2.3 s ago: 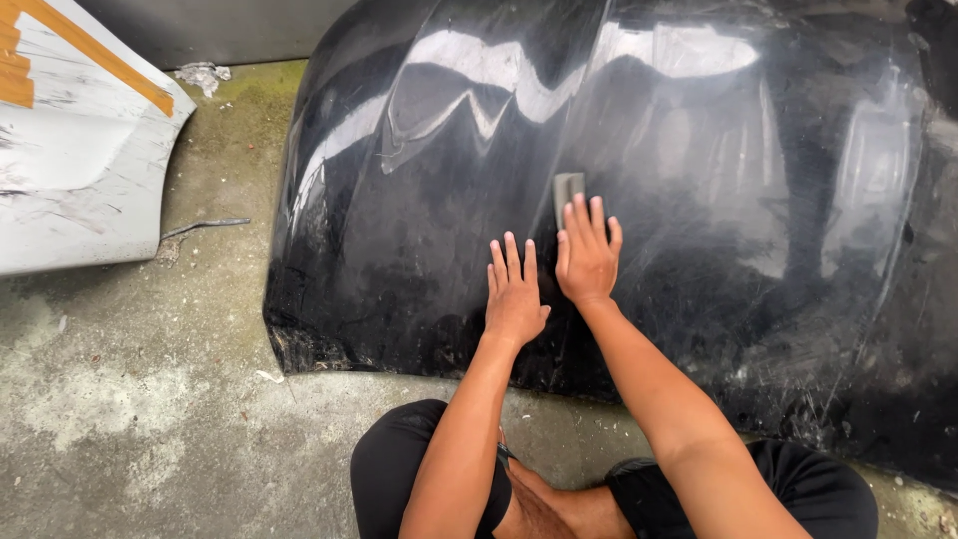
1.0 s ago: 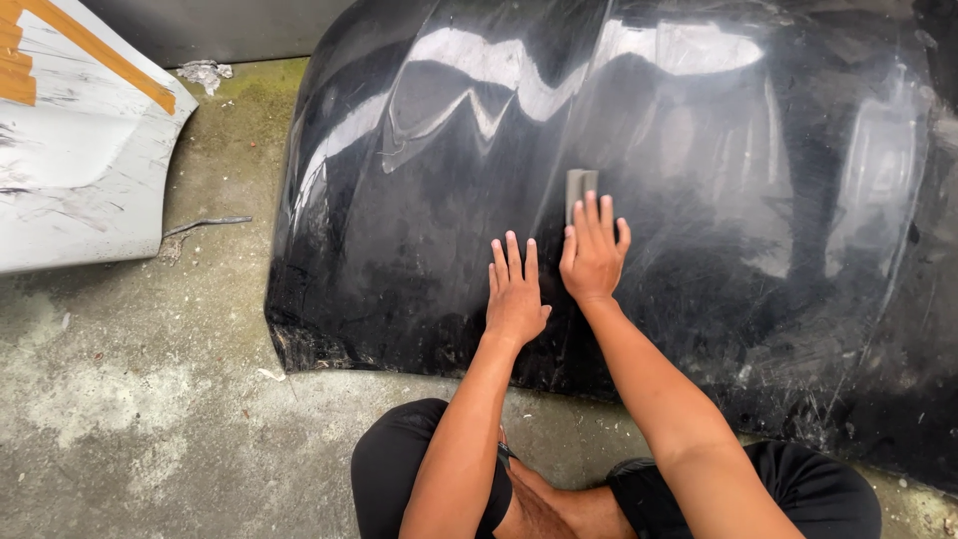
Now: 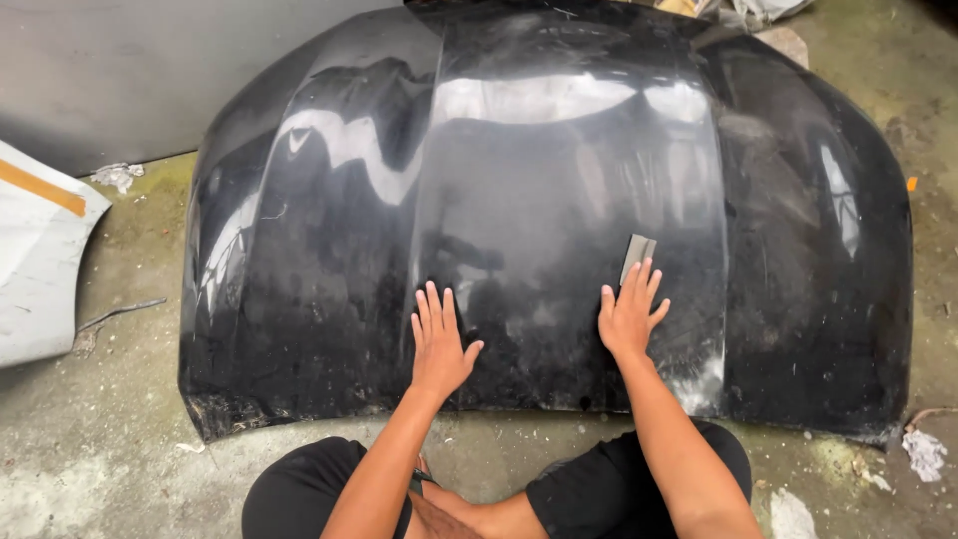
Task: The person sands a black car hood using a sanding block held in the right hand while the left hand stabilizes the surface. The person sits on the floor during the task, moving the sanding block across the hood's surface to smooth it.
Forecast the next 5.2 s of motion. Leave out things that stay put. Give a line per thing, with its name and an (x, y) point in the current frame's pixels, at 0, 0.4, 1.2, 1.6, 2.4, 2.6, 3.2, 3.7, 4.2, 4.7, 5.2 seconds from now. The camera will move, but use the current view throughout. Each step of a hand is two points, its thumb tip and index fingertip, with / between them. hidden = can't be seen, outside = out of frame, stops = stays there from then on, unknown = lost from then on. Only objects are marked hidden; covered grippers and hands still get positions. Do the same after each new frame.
gray sanding block: (636, 262) (633, 259) (590, 250) (630, 251) (551, 266) (584, 256) (544, 270) (580, 257) (581, 258) (574, 261) (553, 267)
left hand: (479, 343)/(446, 290) (536, 358)/(462, 304) (533, 366)/(471, 302) stops
right hand: (607, 288)/(635, 266) (601, 287)/(633, 264) (564, 281)/(589, 246) (598, 270)/(628, 254) (555, 289)/(557, 264) (579, 278)/(585, 254) (545, 296)/(544, 272) (573, 281)/(579, 258) (574, 281)/(578, 258) (570, 283)/(573, 262) (555, 290)/(554, 268)

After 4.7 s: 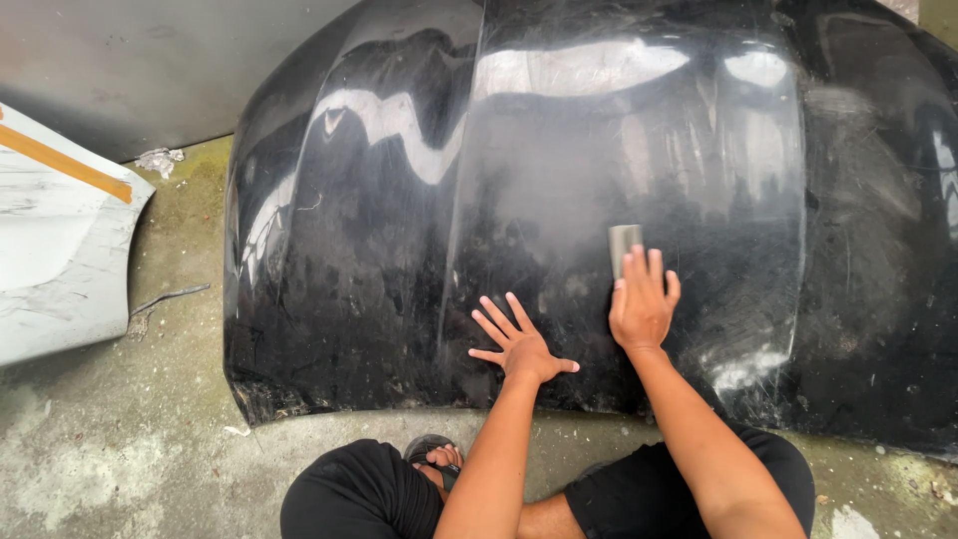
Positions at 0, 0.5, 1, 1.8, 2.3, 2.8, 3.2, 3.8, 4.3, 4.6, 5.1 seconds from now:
gray sanding block: (627, 255) (604, 260) (623, 254) (623, 254) (623, 255) (624, 255) (624, 255) (624, 254) (625, 256) (627, 257) (634, 254)
right hand: (621, 278)/(626, 255) (605, 285)/(605, 261) (612, 278)/(621, 254) (617, 281)/(620, 256) (618, 282)/(620, 256) (620, 283)/(620, 256) (620, 281)/(621, 256) (618, 281)/(620, 257) (619, 280)/(622, 257) (622, 283)/(624, 259) (622, 288)/(632, 257)

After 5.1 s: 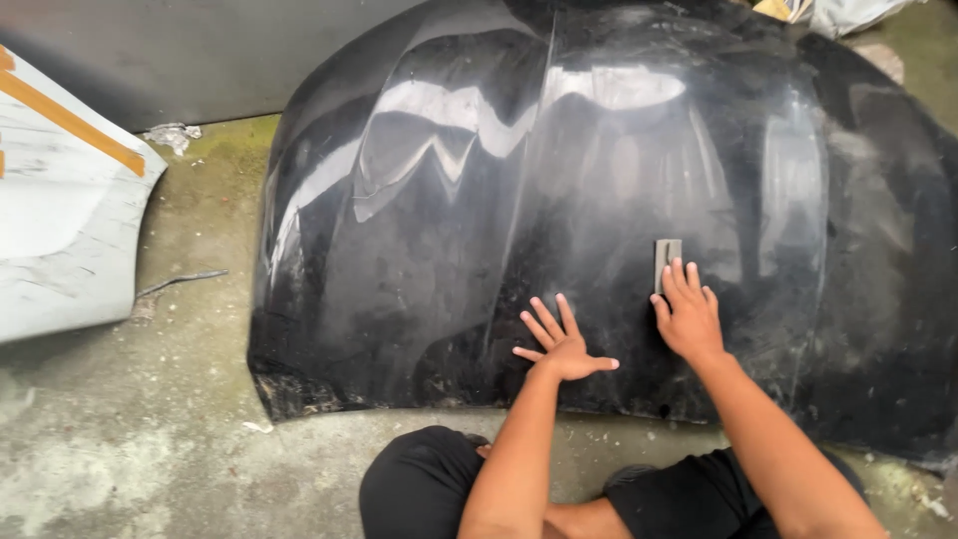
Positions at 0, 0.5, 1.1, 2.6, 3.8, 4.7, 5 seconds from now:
gray sanding block: (668, 266) (663, 271) (665, 266) (657, 264) (686, 215) stops
right hand: (655, 298)/(665, 269) (647, 310)/(661, 275) (656, 313)/(661, 272) (653, 315)/(657, 268) (635, 280)/(680, 225) (614, 290)/(681, 223) (612, 285)/(676, 219)

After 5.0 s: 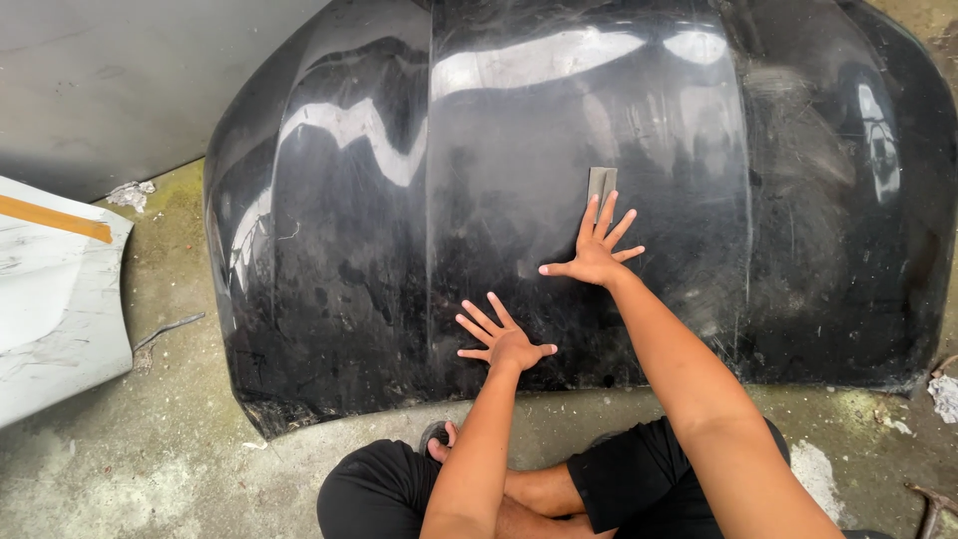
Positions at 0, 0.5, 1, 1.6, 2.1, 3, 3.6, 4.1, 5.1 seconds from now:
gray sanding block: (602, 195) (601, 196) (601, 195) (601, 195) (603, 194) (599, 193) (572, 203) (577, 183) (575, 217)
left hand: (555, 351)/(489, 296) (556, 351)/(488, 296) (556, 351)/(487, 296) (556, 351)/(488, 296) (554, 326)/(491, 276) (559, 333)/(489, 270) stops
right hand: (539, 275)/(595, 198) (539, 272)/(582, 197) (539, 259)/(584, 194) (547, 255)/(590, 196) (537, 260)/(591, 196) (535, 259)/(588, 195) (533, 272)/(567, 208) (571, 219)/(576, 183) (576, 259)/(579, 221)

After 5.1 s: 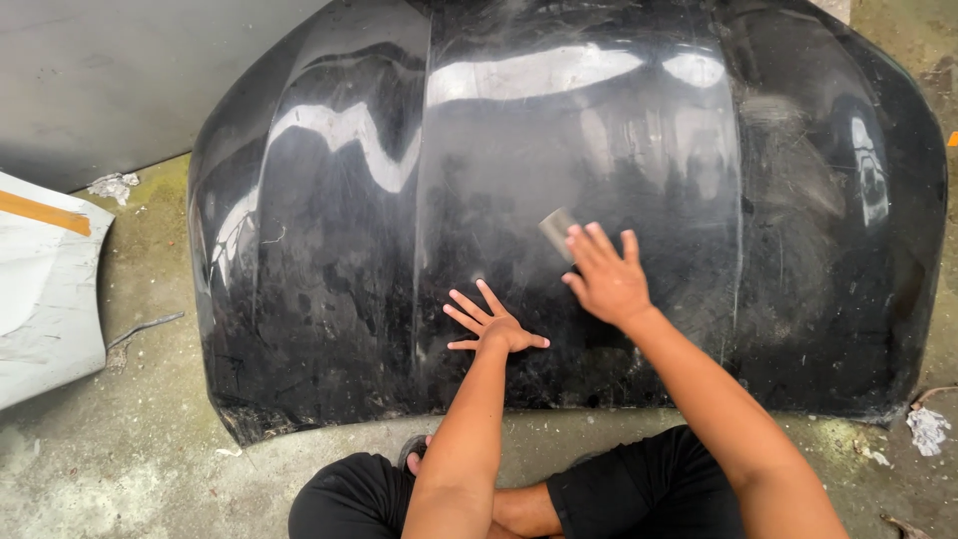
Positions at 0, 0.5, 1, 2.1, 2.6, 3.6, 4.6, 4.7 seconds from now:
gray sanding block: (566, 235) (681, 229) (598, 267) (570, 192) (586, 191) (564, 197) (547, 206) (562, 198)
right hand: (565, 277)/(570, 240) (641, 254)/(677, 240) (589, 305)/(598, 271) (557, 221)/(567, 197) (581, 215)/(584, 196) (564, 221)/(564, 203) (552, 231)/(547, 213) (562, 224)/(561, 204)

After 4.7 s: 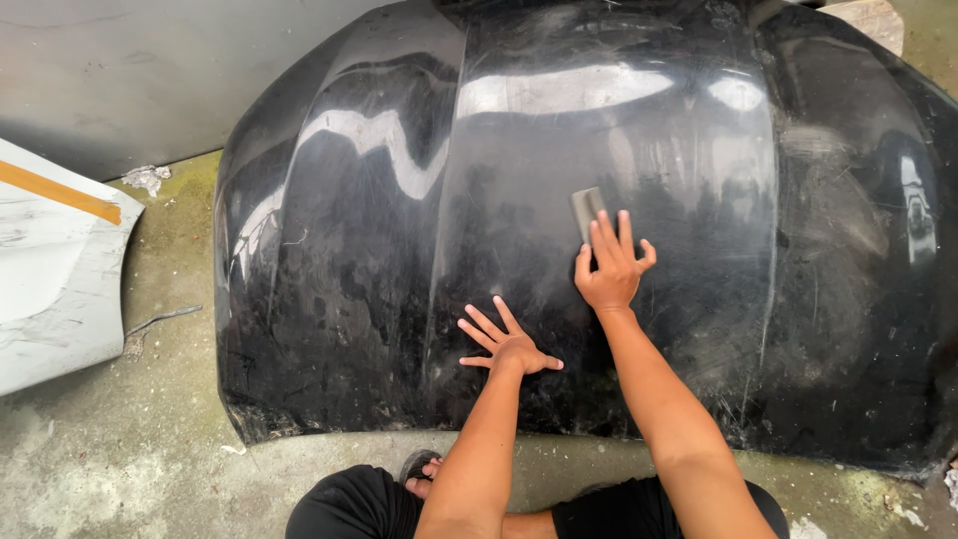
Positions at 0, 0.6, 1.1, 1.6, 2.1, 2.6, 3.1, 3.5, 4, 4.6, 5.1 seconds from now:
gray sanding block: (591, 217) (598, 218) (599, 218) (598, 219) (599, 218) (599, 219) (598, 219) (598, 219) (580, 231) (598, 224) (627, 303)
right hand: (589, 244)/(590, 224) (596, 244)/(597, 222) (594, 244)/(597, 223) (590, 242)/(594, 225) (590, 242)/(595, 229) (581, 247)/(598, 235) (578, 247)/(591, 229) (576, 247)/(591, 226) (573, 251)/(579, 233) (595, 243)/(597, 226) (621, 338)/(626, 307)

